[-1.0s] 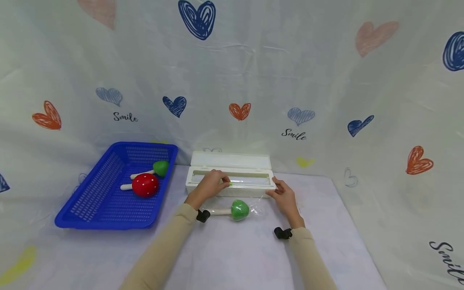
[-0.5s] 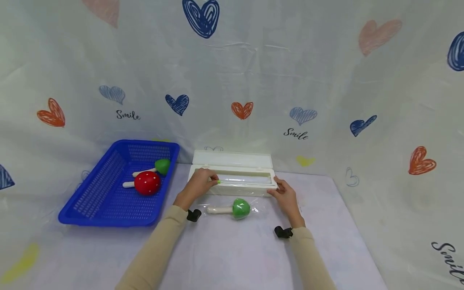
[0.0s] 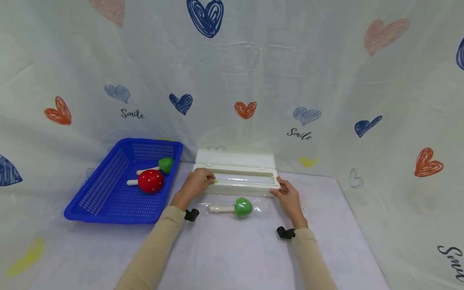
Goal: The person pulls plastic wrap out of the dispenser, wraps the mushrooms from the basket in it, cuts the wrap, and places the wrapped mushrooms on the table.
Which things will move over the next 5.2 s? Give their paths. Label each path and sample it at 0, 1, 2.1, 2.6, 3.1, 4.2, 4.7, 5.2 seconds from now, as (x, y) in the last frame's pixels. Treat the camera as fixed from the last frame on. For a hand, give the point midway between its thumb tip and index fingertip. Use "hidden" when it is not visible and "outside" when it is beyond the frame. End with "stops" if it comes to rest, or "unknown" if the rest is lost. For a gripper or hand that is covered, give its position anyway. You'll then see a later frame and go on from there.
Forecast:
clear plastic wrap sheet: (234, 207) (234, 207) (236, 200) (236, 204) (237, 217) (235, 209) stops
small green cutter slider: (215, 180) (195, 179) stops
left hand: (212, 183) (191, 180) (220, 210) (217, 210) (216, 213) (212, 213) stops
right hand: (272, 186) (273, 186) (252, 208) (247, 208) (247, 214) (249, 210) (249, 208) (252, 207)

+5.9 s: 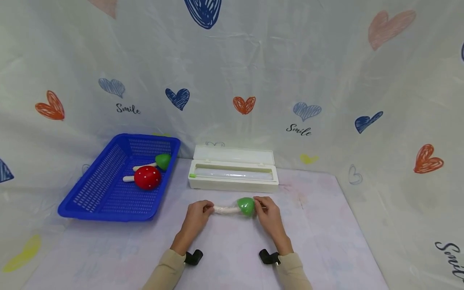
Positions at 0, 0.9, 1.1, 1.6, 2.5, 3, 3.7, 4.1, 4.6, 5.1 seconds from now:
green-capped toy mushroom: (240, 208) (270, 208) (279, 204) (295, 197) (303, 196) (307, 198) stops
clear plastic wrap sheet: (236, 209) (267, 209) (275, 206) (293, 199) (300, 198) (304, 200) stops
left hand: (211, 210) (242, 215) (253, 214) (275, 213) (265, 201) (231, 181) (213, 176) (213, 173) (209, 172) (205, 172)
right hand: (253, 203) (285, 199) (294, 195) (311, 187) (316, 184) (283, 173) (256, 178) (257, 175) stops

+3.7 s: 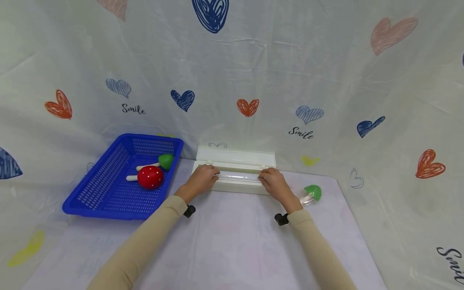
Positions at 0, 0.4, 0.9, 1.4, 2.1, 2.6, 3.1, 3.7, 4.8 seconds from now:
left hand: (216, 177) (216, 174) (211, 173) (207, 172) (206, 168) (205, 167) (204, 170) (203, 169) (203, 179)
right hand: (258, 180) (259, 176) (260, 175) (262, 176) (265, 173) (269, 171) (271, 174) (275, 175) (283, 178)

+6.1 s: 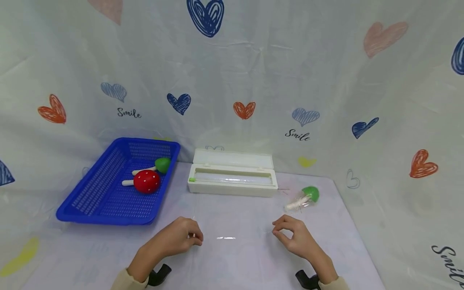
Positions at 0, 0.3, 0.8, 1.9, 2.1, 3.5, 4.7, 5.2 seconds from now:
green-capped toy mushroom: (157, 167) (157, 167) (157, 167) (157, 167) (157, 167) (157, 167) (154, 162) (147, 154)
left hand: (198, 245) (196, 250) (196, 244) (178, 216) (163, 194) (136, 165) (125, 169) (118, 162)
right hand: (271, 235) (266, 244) (265, 240) (262, 238) stops

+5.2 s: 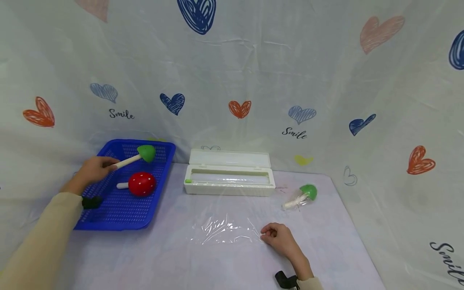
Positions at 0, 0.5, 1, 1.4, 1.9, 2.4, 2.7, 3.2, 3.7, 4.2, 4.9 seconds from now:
green-capped toy mushroom: (140, 156) (150, 157) (170, 156) (203, 178) (232, 204) (238, 212) (238, 210) (239, 212) stops
left hand: (111, 165) (122, 164) (145, 165) (177, 185) (208, 210) (214, 216) (214, 214) (224, 216) stops
right hand: (260, 239) (260, 239) (260, 239) (260, 239) (260, 238) (263, 240) (266, 242) (267, 241) (266, 246) (268, 235) (245, 201)

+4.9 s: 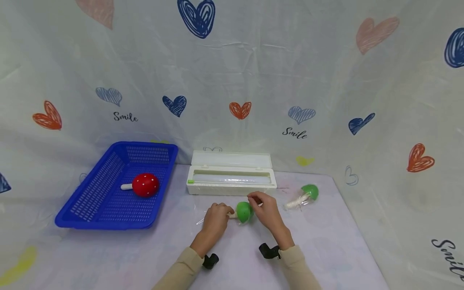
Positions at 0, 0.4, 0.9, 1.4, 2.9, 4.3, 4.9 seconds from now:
green-capped toy mushroom: (239, 213) (240, 212) (236, 211) (234, 211) (234, 207) (231, 189) (234, 190)
clear plastic wrap sheet: (232, 213) (233, 212) (227, 216) (225, 211) (229, 204) (226, 187) (229, 188)
left hand: (228, 218) (228, 218) (208, 239) (197, 228) (214, 215) (211, 194) (210, 200)
right hand: (246, 200) (248, 205) (244, 209) (242, 208) (245, 206) (238, 191) (242, 192)

